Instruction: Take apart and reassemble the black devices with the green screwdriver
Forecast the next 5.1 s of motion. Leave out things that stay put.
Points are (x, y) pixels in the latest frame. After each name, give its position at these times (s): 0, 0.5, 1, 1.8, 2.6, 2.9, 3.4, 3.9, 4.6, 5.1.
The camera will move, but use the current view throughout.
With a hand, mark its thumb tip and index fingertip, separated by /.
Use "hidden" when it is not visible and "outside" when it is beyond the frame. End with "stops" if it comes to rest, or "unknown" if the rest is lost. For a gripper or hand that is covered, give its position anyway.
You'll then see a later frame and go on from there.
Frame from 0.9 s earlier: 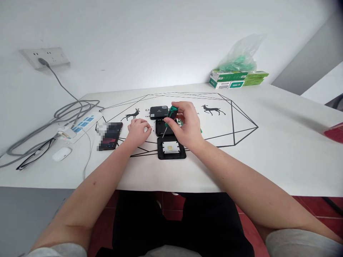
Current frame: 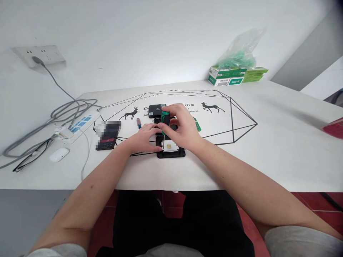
green and black screwdriver: (166, 120) (164, 122) (164, 128) (164, 125) (164, 126) (163, 127) (166, 123) stops
right hand: (161, 124)/(159, 111) (159, 126)/(157, 114) (157, 130)/(157, 121) (168, 114)/(160, 119) (165, 121)/(156, 116) (170, 118)/(158, 119) (164, 119)/(162, 113) (168, 117)/(165, 116) (169, 115)/(160, 115) (159, 125)/(165, 115)

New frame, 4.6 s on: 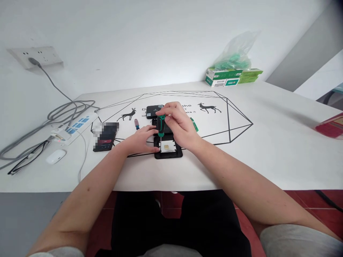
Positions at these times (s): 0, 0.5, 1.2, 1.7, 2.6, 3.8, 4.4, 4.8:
green and black screwdriver: (161, 126) (163, 125) (161, 125) (166, 118) (167, 116) (170, 118) (172, 122) (172, 122)
left hand: (159, 150)/(161, 133) (159, 151)/(162, 133) (159, 150)/(161, 133) (159, 151)/(162, 137) (144, 124)/(146, 114) (162, 155)/(157, 146) stops
right hand: (166, 117)/(157, 116) (156, 126)/(162, 116) (157, 126)/(160, 117) (159, 119)/(165, 105) (160, 118)/(165, 106) (163, 119)/(167, 111) (162, 118)/(171, 116) (171, 115)/(167, 114)

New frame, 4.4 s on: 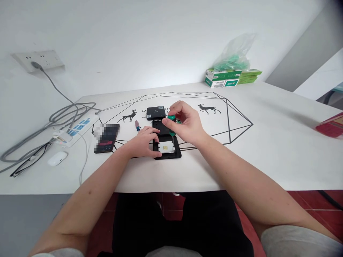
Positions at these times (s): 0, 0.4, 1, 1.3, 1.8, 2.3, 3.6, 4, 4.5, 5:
right hand: (163, 120)/(171, 117) (171, 116)/(167, 115) (165, 122)/(175, 115) (169, 117)/(171, 111) (171, 111)/(169, 112) (167, 113)/(172, 111) (170, 112)/(164, 115) (166, 118)/(168, 116) (172, 114)/(167, 114) (163, 120)/(170, 110)

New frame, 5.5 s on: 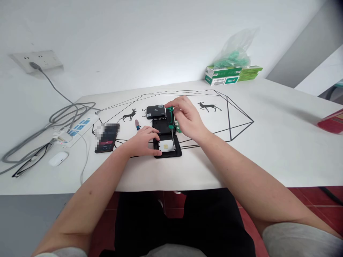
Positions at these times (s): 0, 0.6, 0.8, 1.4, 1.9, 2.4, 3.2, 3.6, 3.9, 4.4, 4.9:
green and black screwdriver: (170, 118) (174, 110) (173, 116) (170, 117) (171, 116) (173, 114) (171, 113) (173, 111) (177, 110) (189, 116) (201, 122)
left hand: (162, 155)/(158, 144) (162, 150)/(160, 142) (160, 148)/(159, 142) (159, 145)/(158, 143) (159, 145)/(158, 142) (158, 144)/(158, 142) (159, 143)/(158, 141) (149, 130)/(150, 130) (139, 126)/(143, 120) (158, 141)/(157, 132) (156, 138)/(160, 134)
right hand: (175, 110)/(165, 110) (170, 107)/(176, 100) (167, 111)/(172, 106) (165, 114)/(168, 109) (166, 113)/(169, 108) (168, 112)/(170, 107) (167, 110)/(174, 104) (170, 108)/(177, 102) (173, 106)/(176, 100) (194, 118)/(194, 116) (164, 152)/(164, 147)

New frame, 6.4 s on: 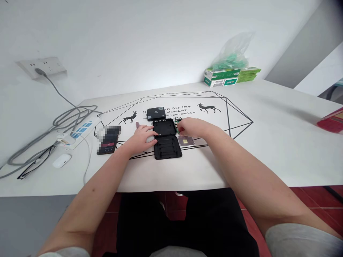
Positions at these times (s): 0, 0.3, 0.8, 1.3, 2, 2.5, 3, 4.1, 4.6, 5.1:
green circuit board: (181, 121) (181, 121) (181, 127) (181, 125) (178, 119) (161, 127) (160, 127) (163, 126) stops
left hand: (155, 141)/(158, 138) (155, 140)/(158, 138) (155, 140)/(157, 137) (155, 140)/(157, 138) (155, 140)/(157, 134) (155, 140)/(157, 134) (155, 140)/(156, 135) (154, 134)/(154, 133) (154, 133)/(154, 133) (154, 134)/(154, 129)
right hand: (182, 134)/(181, 135) (180, 133)/(179, 134) (187, 134)/(184, 135) (187, 131)/(186, 132) (177, 119)/(176, 120) (168, 132)/(164, 133) (165, 131)/(163, 132) (168, 130)/(172, 131) (168, 130)/(173, 132) (169, 131)/(172, 128)

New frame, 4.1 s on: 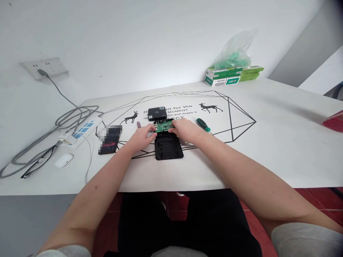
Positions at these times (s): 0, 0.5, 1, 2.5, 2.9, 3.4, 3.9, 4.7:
silver metal plate with yellow pad: (187, 142) (187, 142) (187, 142) (187, 142) (187, 142) (187, 142) (187, 141) (168, 143)
left hand: (155, 134)/(155, 133) (155, 133)/(155, 133) (155, 134)/(156, 129) (156, 133)/(156, 133) (156, 134)/(156, 134) (157, 136)/(158, 136) (159, 139)/(159, 136) (161, 154)/(158, 146)
right hand: (170, 130)/(174, 131) (170, 130)/(174, 132) (171, 131)/(174, 128) (172, 132)/(175, 134) (174, 131)/(175, 136) (177, 138)/(178, 133) (190, 148)/(190, 139) (172, 149)/(176, 143)

